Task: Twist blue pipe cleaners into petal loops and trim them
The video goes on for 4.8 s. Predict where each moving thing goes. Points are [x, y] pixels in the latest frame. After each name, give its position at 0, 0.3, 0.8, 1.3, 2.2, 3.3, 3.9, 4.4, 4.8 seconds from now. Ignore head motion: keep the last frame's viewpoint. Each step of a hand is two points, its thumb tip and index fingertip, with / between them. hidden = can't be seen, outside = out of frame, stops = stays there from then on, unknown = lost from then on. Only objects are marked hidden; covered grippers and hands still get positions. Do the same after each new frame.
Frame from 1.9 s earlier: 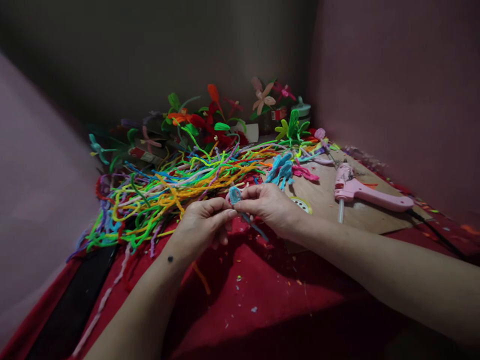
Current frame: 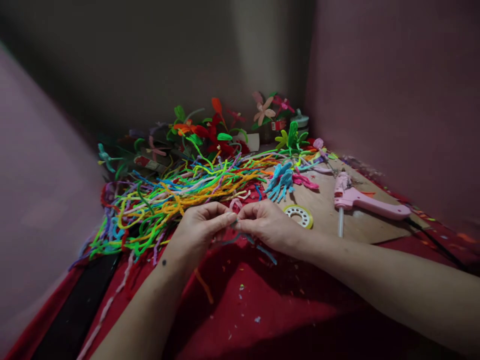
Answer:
light blue pipe cleaner petal: [235, 224] [236, 223] [235, 217] [232, 220] [232, 215] [237, 193] [249, 192] stops
red and yellow handled scissors: hidden hidden hidden hidden hidden [203, 213] [206, 212] [204, 226] [200, 243]
left hand: [238, 214]/[233, 222] [235, 215]/[234, 222] [228, 202]/[232, 208] [236, 211]/[234, 217] [234, 209]/[230, 217] [196, 201]/[194, 205] [197, 227]/[199, 227] unknown
right hand: [235, 225]/[243, 233] [235, 222]/[246, 232] [236, 224]/[246, 231] [235, 229]/[242, 233] [233, 223]/[238, 225] [249, 191]/[248, 199] [256, 193]/[257, 199] [258, 193]/[255, 198] [261, 194]/[256, 197]

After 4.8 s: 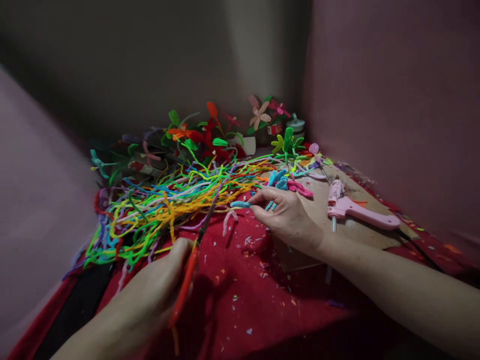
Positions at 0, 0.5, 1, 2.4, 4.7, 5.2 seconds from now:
light blue pipe cleaner petal: [243, 205] [242, 208] [239, 210] [242, 213] [239, 221] [242, 220]
red and yellow handled scissors: [193, 256] [215, 247] [216, 247] [216, 266] [209, 258] [211, 255]
left hand: [195, 276]/[201, 266] [199, 278]/[207, 269] [190, 268]/[201, 265] [207, 294]/[215, 281] [181, 284]/[197, 273] [184, 286]/[203, 266]
right hand: [255, 206]/[250, 209] [251, 211]/[248, 212] [247, 215]/[247, 213] [247, 215]/[248, 213] [248, 226]/[249, 223] [247, 223]/[251, 222]

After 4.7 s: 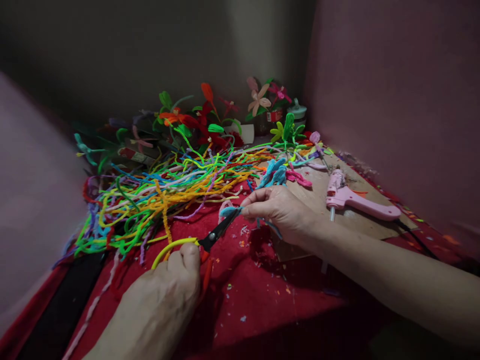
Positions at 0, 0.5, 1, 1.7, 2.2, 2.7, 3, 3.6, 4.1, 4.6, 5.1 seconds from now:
light blue pipe cleaner petal: [233, 211] [237, 210] [241, 190] [234, 207] [238, 214] [236, 213] [240, 225] [241, 235] [241, 236] [241, 207] [243, 200]
red and yellow handled scissors: [203, 248] [204, 245] [220, 221] [240, 210] stops
left hand: [172, 275]/[190, 263] [175, 276]/[197, 256] [210, 229]/[207, 229] [240, 206]/[234, 214] [237, 205]/[232, 216] [237, 205]/[230, 216] [240, 207]/[239, 209] [241, 213]/[241, 218] [241, 217]/[240, 220] [238, 221]/[231, 233] [245, 211]/[242, 206]
right hand: [243, 216]/[244, 212] [242, 213]/[246, 212] [243, 197]/[249, 196] [240, 211]/[242, 220] [240, 210]/[243, 218] [240, 215]/[249, 228] [233, 223]/[247, 233] [228, 233]/[247, 237] [238, 231]/[249, 237] [231, 214]/[245, 222] [237, 209]/[240, 209]

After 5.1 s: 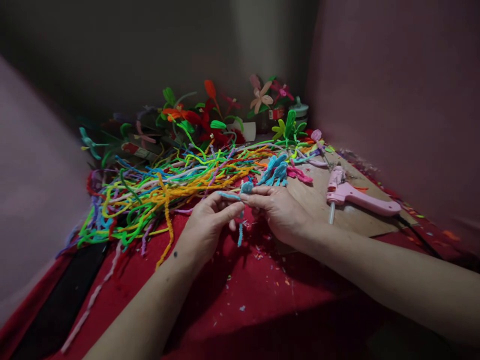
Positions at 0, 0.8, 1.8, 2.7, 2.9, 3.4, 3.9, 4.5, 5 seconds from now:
light blue pipe cleaner petal: [244, 192] [236, 204] [238, 203] [241, 201] [241, 202] [243, 200] [245, 197] [247, 195] [236, 180]
left hand: [245, 202]/[242, 198] [244, 208]/[239, 212] [244, 211]/[238, 214] [239, 204]/[238, 211] [243, 212]/[235, 224] [240, 207]/[242, 201] [240, 211]/[234, 224] [246, 210]/[243, 221] [237, 192]/[234, 201]
right hand: [238, 199]/[241, 200] [242, 194]/[240, 201] [238, 199]/[246, 209] [244, 204]/[246, 212] [245, 206]/[246, 217] [247, 205]/[252, 211] [248, 203]/[253, 209] [242, 195]/[252, 208] [225, 239]/[241, 244]

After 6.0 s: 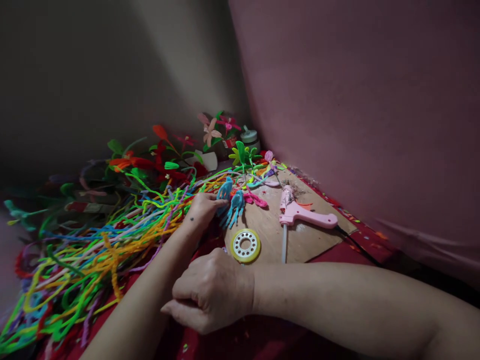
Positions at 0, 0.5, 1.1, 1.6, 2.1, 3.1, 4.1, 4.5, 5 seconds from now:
pile of multicolored pipe cleaners: [120, 241] [120, 241] [120, 241] [120, 241] [112, 241] [114, 238] [116, 247] [116, 250] [105, 257]
left hand: [231, 202]/[225, 208] [228, 201]/[225, 204] [229, 201]/[224, 208] [230, 204]/[229, 211] [141, 271]/[136, 274] [95, 256]/[108, 252] [157, 260]/[164, 238] [150, 268]/[164, 251] [153, 268]/[166, 253]
right hand: [161, 315]/[190, 307] [161, 314]/[189, 306] [161, 316]/[190, 307] [166, 316]/[190, 312] [168, 318]/[190, 323] [175, 303]/[190, 314] [178, 305]/[188, 320] [184, 234]/[188, 252] [157, 239]/[144, 242]

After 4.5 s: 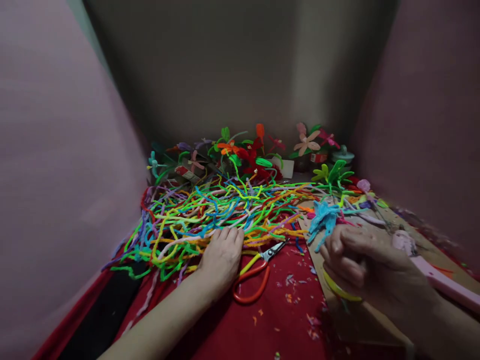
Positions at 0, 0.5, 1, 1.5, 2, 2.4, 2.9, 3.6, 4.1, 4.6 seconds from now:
left hand: [236, 246]/[244, 235] [239, 248]/[246, 238] [224, 251]/[230, 240] [225, 238]/[224, 246] [220, 237]/[223, 240] [220, 234]/[222, 239] [216, 233]/[219, 236] [229, 239]/[237, 229] [225, 233]/[230, 228] [223, 232]/[226, 228]
right hand: [342, 241]/[338, 260] [257, 224]/[243, 221] [253, 240]/[250, 239] [253, 240]/[252, 243] [251, 237]/[254, 240] [254, 232]/[252, 235] [255, 236]/[252, 238] [252, 227]/[242, 220] [252, 227]/[246, 227] [259, 224]/[260, 230]

